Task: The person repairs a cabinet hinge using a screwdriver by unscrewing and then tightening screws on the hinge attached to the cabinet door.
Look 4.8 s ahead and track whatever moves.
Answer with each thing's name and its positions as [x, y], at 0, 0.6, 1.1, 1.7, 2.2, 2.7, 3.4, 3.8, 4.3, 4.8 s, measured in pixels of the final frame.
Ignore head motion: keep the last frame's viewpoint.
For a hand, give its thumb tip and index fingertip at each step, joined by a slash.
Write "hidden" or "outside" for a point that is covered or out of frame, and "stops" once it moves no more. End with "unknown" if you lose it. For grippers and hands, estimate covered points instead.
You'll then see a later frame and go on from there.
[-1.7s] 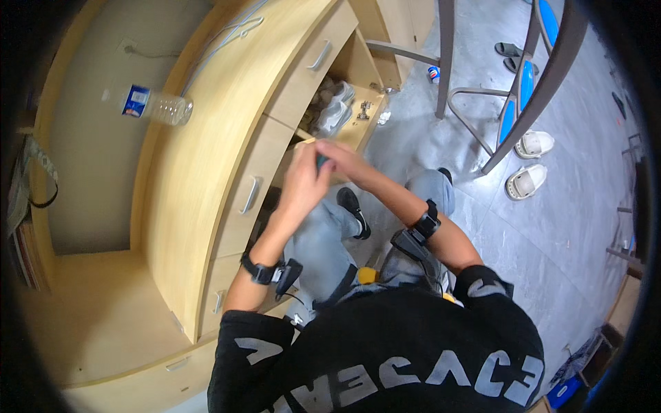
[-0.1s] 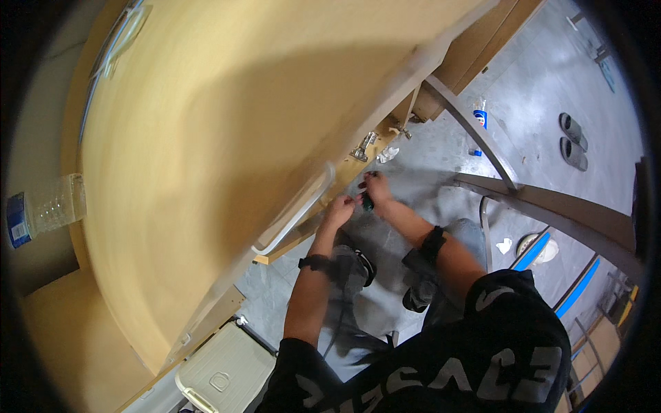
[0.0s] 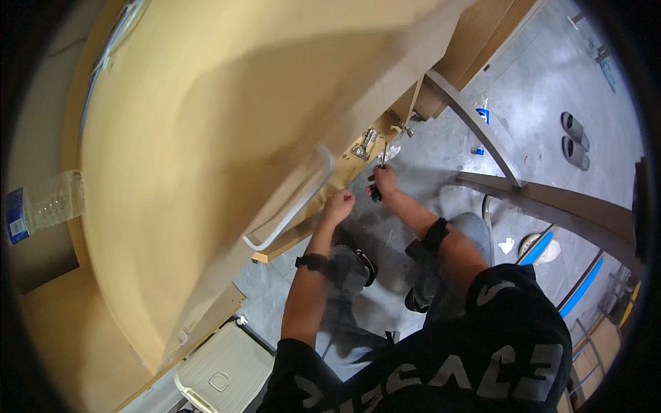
green-handled screwdriver: [379, 181] [385, 167] [392, 160] [394, 161] [392, 159] [392, 155] [383, 153] [368, 149] [361, 143] [357, 138]
left hand: [355, 196]/[353, 198] [363, 161]/[363, 162] [378, 135]/[375, 128] [376, 115]/[379, 116] [373, 117]/[375, 117] [383, 115]/[388, 115] [390, 114]/[392, 115] [365, 143]/[365, 147] [349, 148]/[343, 148] [347, 157]/[343, 150]
right hand: [373, 167]/[372, 168] [379, 159]/[378, 160] [387, 157]/[386, 157] [389, 159]/[386, 155] [387, 159]/[384, 154] [386, 153]/[383, 153] [378, 148]/[376, 151] [366, 142]/[363, 142] [358, 139]/[357, 132] [357, 143]/[353, 135]

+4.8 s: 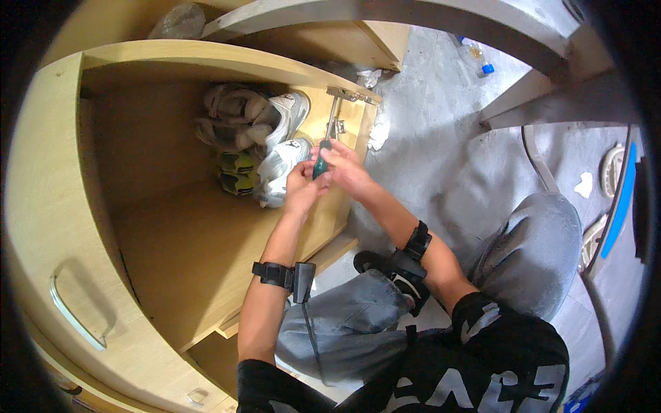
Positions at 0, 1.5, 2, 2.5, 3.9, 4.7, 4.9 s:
left hand: [327, 172]/[321, 165] [313, 169]/[319, 167] [309, 166]/[311, 165] [317, 171]/[309, 166] [323, 171]/[315, 166] [320, 177]/[315, 170] [321, 179]/[313, 170]
right hand: [323, 151]/[318, 143] [320, 146]/[315, 138] [313, 151]/[317, 139] [315, 147]/[314, 139] [314, 149]/[311, 140] [313, 147]/[313, 135] [307, 151]/[308, 142]

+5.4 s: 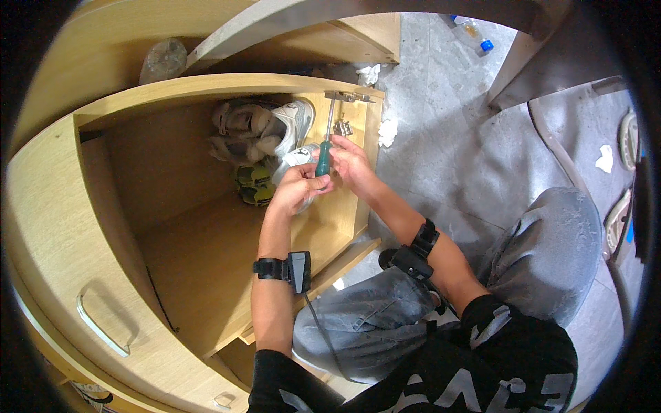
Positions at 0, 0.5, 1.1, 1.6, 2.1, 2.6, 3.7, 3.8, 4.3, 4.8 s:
green-handled screwdriver: [325, 145] [326, 145] [324, 145] [325, 143] [324, 143] [322, 144] [348, 144] [349, 151] [381, 139] [398, 143]
left hand: [330, 177]/[330, 168] [323, 168]/[332, 168] [326, 161]/[329, 160] [322, 165]/[328, 168] [328, 151]/[336, 160] [330, 144]/[325, 158] [329, 141]/[345, 149] [329, 148]/[340, 157] [332, 145]/[331, 144] [343, 111]/[339, 110]
right hand: [329, 149]/[326, 138] [328, 149]/[326, 138] [322, 145]/[323, 137] [335, 135]/[331, 127] [357, 128]/[346, 125] [355, 129]/[346, 124] [342, 146]/[338, 142] [341, 156]/[339, 152] [375, 149]/[373, 147] [392, 152]/[392, 149]

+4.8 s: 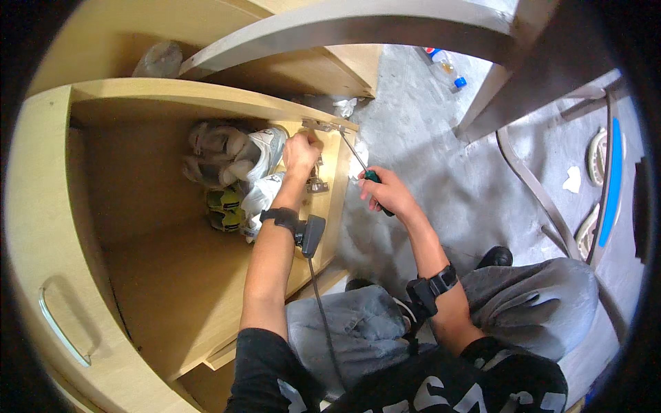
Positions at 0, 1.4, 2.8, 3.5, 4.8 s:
green-handled screwdriver: [369, 173] [346, 185] [316, 174] [301, 172] [299, 171]
left hand: [317, 140]/[312, 140] [306, 146]/[312, 143] [313, 147]/[311, 132] [294, 187]/[305, 193] [295, 197]/[304, 196]
right hand: [362, 182]/[362, 180] [345, 191]/[341, 194] [311, 166]/[307, 171] [305, 165]/[291, 163] [301, 175]/[301, 167]

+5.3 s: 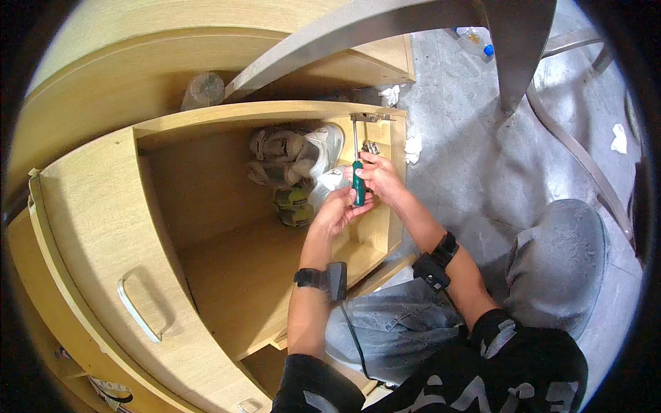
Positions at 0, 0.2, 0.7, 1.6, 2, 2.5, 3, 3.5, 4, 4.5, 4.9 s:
left hand: [358, 188]/[365, 185] [356, 190]/[353, 181] [369, 187]/[364, 186] [358, 184]/[369, 184] [343, 166]/[359, 175] [353, 164]/[367, 166] [366, 165]/[355, 163] [356, 166]/[347, 163] [358, 165]/[365, 166] [364, 158]/[357, 161] [368, 170]/[363, 165]
right hand: [358, 168]/[359, 153] [347, 172]/[350, 159] [356, 166]/[356, 155] [356, 165]/[351, 151] [380, 148]/[375, 146] [383, 150]/[376, 148] [388, 148]/[382, 145] [388, 145]/[381, 140] [383, 157]/[377, 155] [365, 187]/[360, 181] [376, 184]/[367, 184]

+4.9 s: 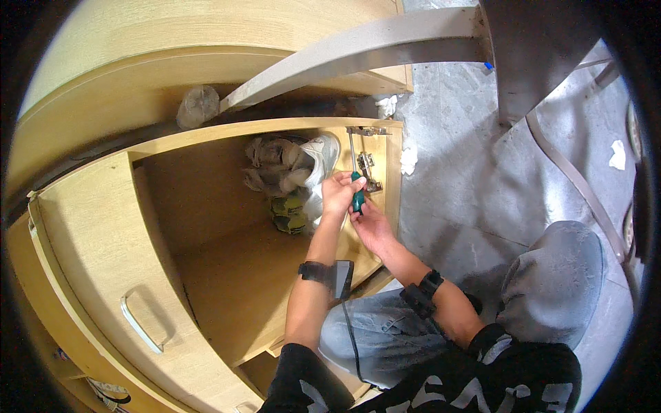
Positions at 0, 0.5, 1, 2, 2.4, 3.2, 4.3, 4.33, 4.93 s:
green-handled screwdriver: [355, 174] [355, 172] [363, 166] [410, 180] [419, 172] [415, 192] [417, 188] [416, 188] [399, 202]
metal cabinet hinge: [368, 172] [368, 172] [368, 172] [359, 179] [378, 155] [381, 145] [382, 147] [380, 147] [369, 150]
left hand: [362, 180]/[357, 175] [359, 168]/[363, 175] [346, 177]/[351, 182] [368, 143]/[365, 147] [369, 140]/[371, 146] [367, 171]/[369, 169] [371, 153]/[366, 142] [370, 154]/[364, 143] [363, 164]/[358, 154]
right hand: [370, 193]/[361, 193] [369, 196]/[358, 194] [359, 174]/[356, 179] [404, 188]/[404, 192] [414, 185]/[416, 188] [411, 201]/[416, 208] [416, 199]/[421, 204] [415, 200]/[421, 204] [399, 211]/[404, 219]

